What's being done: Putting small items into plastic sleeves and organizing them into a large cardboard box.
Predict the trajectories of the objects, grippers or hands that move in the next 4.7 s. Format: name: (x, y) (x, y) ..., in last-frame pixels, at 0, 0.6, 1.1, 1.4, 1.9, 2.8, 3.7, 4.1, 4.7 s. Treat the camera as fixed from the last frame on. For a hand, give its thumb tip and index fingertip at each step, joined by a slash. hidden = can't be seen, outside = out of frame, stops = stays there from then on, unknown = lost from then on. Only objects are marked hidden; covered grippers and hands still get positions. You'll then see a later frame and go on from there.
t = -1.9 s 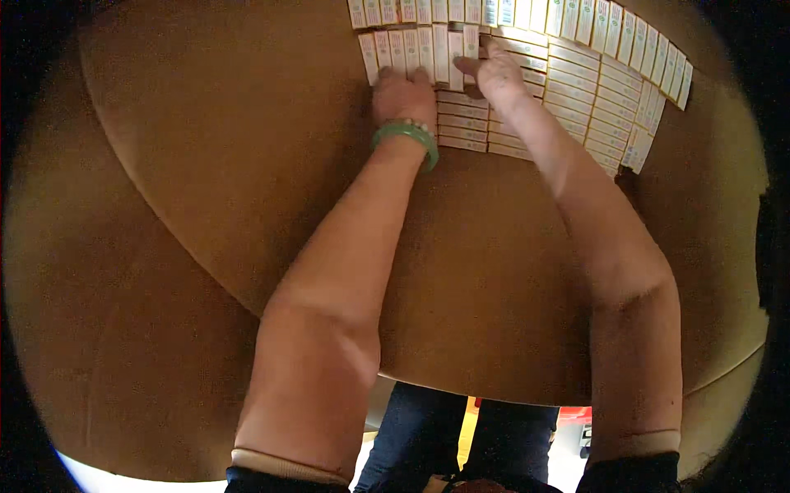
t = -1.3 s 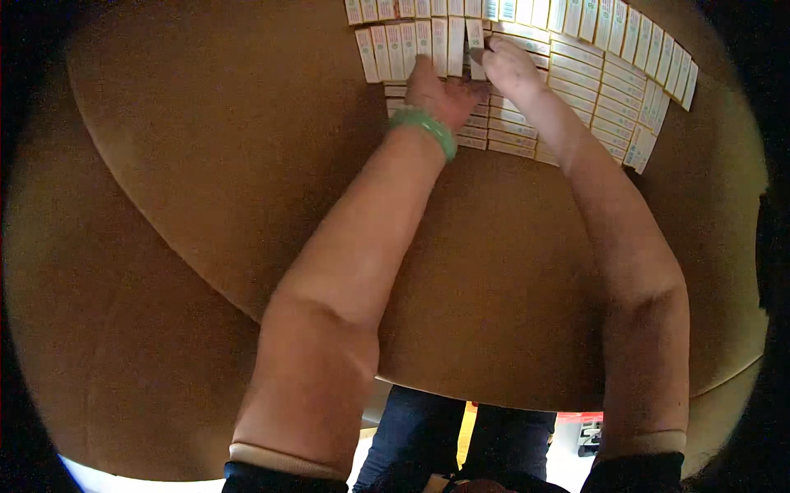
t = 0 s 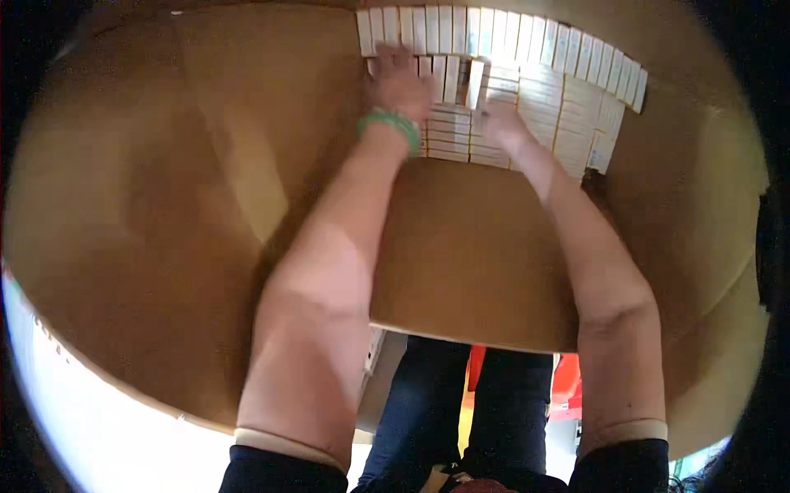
long row of small white and orange boxes: hidden (113, 325) (113, 325) (113, 325) (113, 325) (162, 335) (295, 492) (583, 253) (417, 290)
left hand: (424, 78)/(398, 48) (463, 376)/(464, 361) (457, 372)/(450, 354) (470, 417)/(467, 398) (230, 438)/(214, 425) (195, 366)/(202, 349) (236, 471)/(199, 425) (507, 316)/(414, 280) (318, 386)/(214, 378)
right hand: (468, 121)/(474, 112) (470, 104)/(482, 80) (478, 112)/(493, 97) (509, 167)/(515, 152) (236, 419)/(207, 382) (91, 249)/(93, 213) outside/(596, 413) (663, 202)/(647, 199) (557, 184)/(541, 169)

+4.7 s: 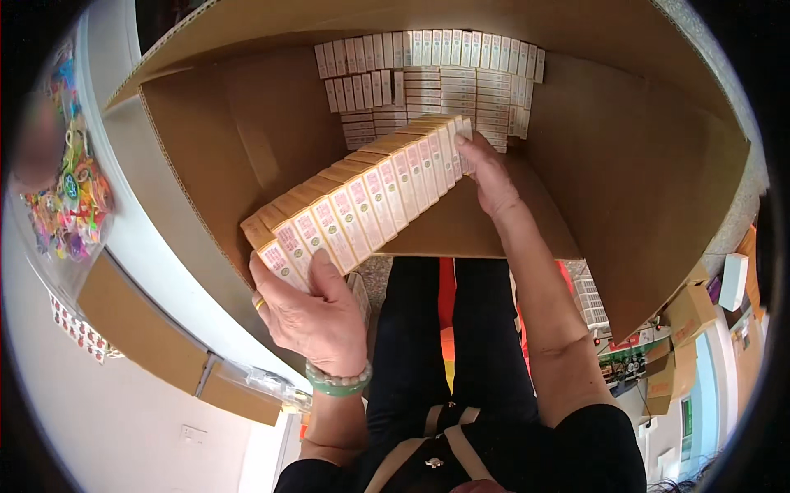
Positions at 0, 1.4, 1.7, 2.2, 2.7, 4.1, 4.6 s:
long row of small white and orange boxes: (368, 197) (461, 103) (461, 92) (468, 86) (474, 88) (466, 94) (466, 94)
left hand: (319, 253)/(258, 252) (425, 92)/(418, 92) (409, 95)/(405, 90) (400, 99)/(390, 89) (419, 95)/(407, 79) (321, 99)/(338, 90) (410, 148)/(408, 134)
right hand: (460, 139)/(453, 133) (528, 118)/(534, 121) (522, 102)/(530, 103) (519, 95)/(538, 96) (543, 107)/(555, 96) (461, 115)/(457, 116) (479, 200)/(480, 188)

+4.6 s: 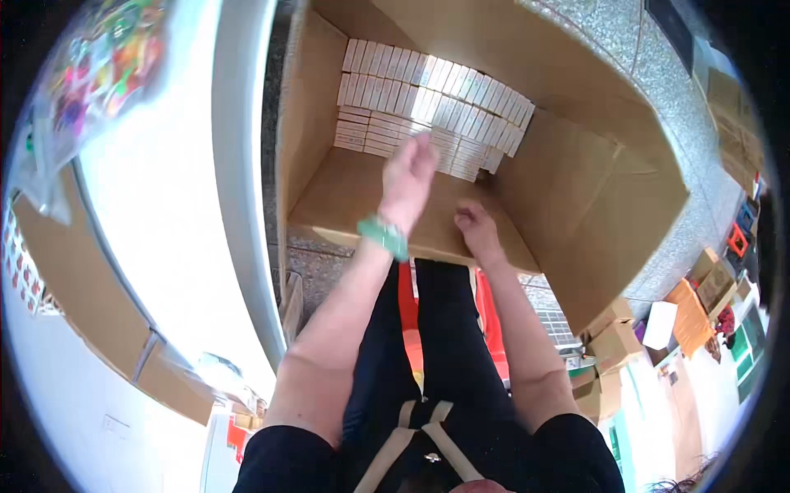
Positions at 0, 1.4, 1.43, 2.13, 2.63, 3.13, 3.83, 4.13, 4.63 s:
left hand: (424, 154)/(422, 143) (382, 322)/(366, 305) (380, 322)/(365, 305) (381, 306)/(366, 293) (369, 321)/(349, 308) (371, 353)/(354, 337) (371, 416)/(375, 398) (377, 401)/(383, 389) (314, 385)/(301, 375)
right hand: (452, 216)/(453, 206) (490, 161)/(495, 157) (487, 163)/(491, 158) (440, 201)/(437, 190) (438, 301)/(432, 280) (449, 315)/(444, 289) (506, 282)/(503, 276) (518, 234)/(516, 231) (505, 246)/(503, 240)

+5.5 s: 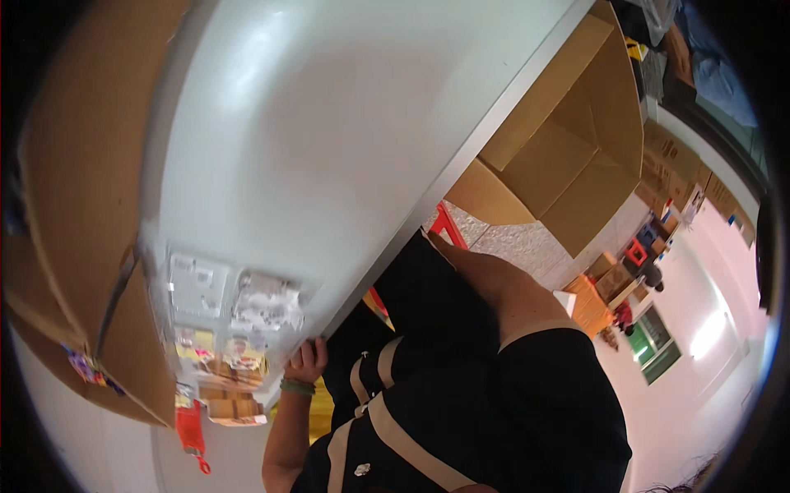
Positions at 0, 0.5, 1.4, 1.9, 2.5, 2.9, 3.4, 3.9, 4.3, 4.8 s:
left hand: (320, 343)/(316, 338) (316, 359)/(311, 352) (321, 343)/(316, 335) (288, 331)/(281, 329) (295, 324)/(277, 322) (300, 327)/(277, 327) (304, 327)/(279, 329) (306, 329)/(291, 333) (244, 406)/(237, 429) (234, 393)/(224, 415)
right hand: (433, 229)/(434, 225) (420, 231)/(423, 228) (371, 157)/(369, 149) (318, 165)/(309, 153) (345, 232)/(338, 216) (358, 237)/(344, 218) (378, 244)/(359, 220) (331, 328)/(323, 324) (317, 312)/(312, 309) (305, 304)/(297, 298)

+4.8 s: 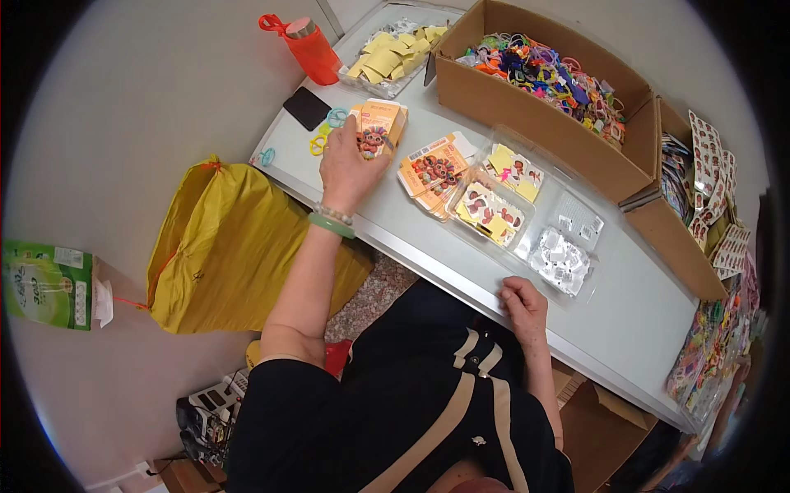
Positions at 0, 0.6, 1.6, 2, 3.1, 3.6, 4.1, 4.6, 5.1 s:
banded stack of flat orange cartons: (377, 129) (404, 200) (341, 138) (339, 131) stops
small orange cartoon-printed carton: (434, 170) (434, 170) (434, 170) (434, 170) (441, 180) (452, 186) (511, 282) (504, 284) (524, 280)
left hand: (381, 157)/(346, 118) (399, 234)/(370, 182) (312, 124)/(326, 120) (322, 112)/(333, 120) (447, 195)/(424, 145) (448, 183)/(447, 170) (510, 243)/(535, 263) (515, 275)/(533, 272) (518, 252)/(520, 248)
right hand: (504, 293)/(502, 286) (459, 278)/(477, 227) (440, 166)/(443, 147) (469, 178)/(452, 164) (563, 298)/(571, 279) (557, 296)/(565, 280) (538, 275)/(544, 264) (518, 304)/(524, 273) (533, 281)/(536, 268)

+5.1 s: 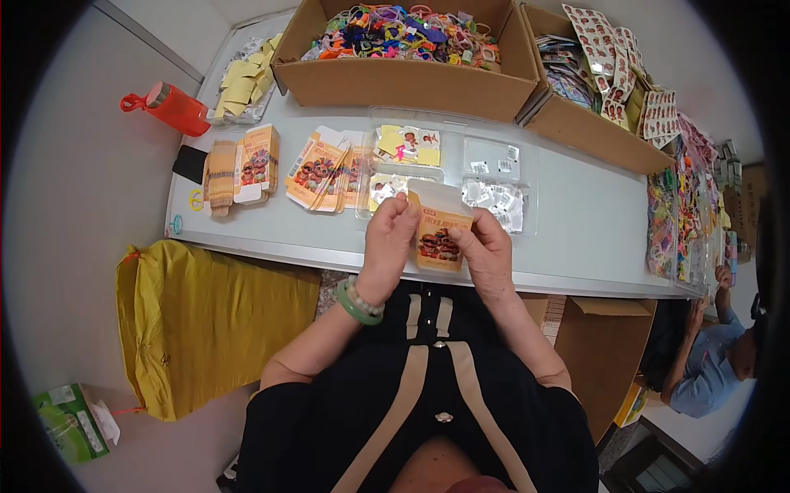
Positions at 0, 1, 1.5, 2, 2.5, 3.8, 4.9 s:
small orange cartoon-printed carton: (441, 234) (432, 248) (441, 301) (446, 305) (447, 307) (539, 350) (540, 318)
left hand: (420, 211)/(426, 205) (417, 235)/(410, 199) (429, 281)/(433, 272) (437, 289)/(442, 252) (439, 292)/(446, 255) (484, 300)/(491, 285) (566, 277)/(579, 256)
right hand: (449, 232)/(449, 218) (451, 245)/(455, 218) (461, 292)/(464, 263) (461, 286)/(462, 281) (474, 283)/(461, 276) (509, 312)/(501, 308) (539, 321)/(536, 322)

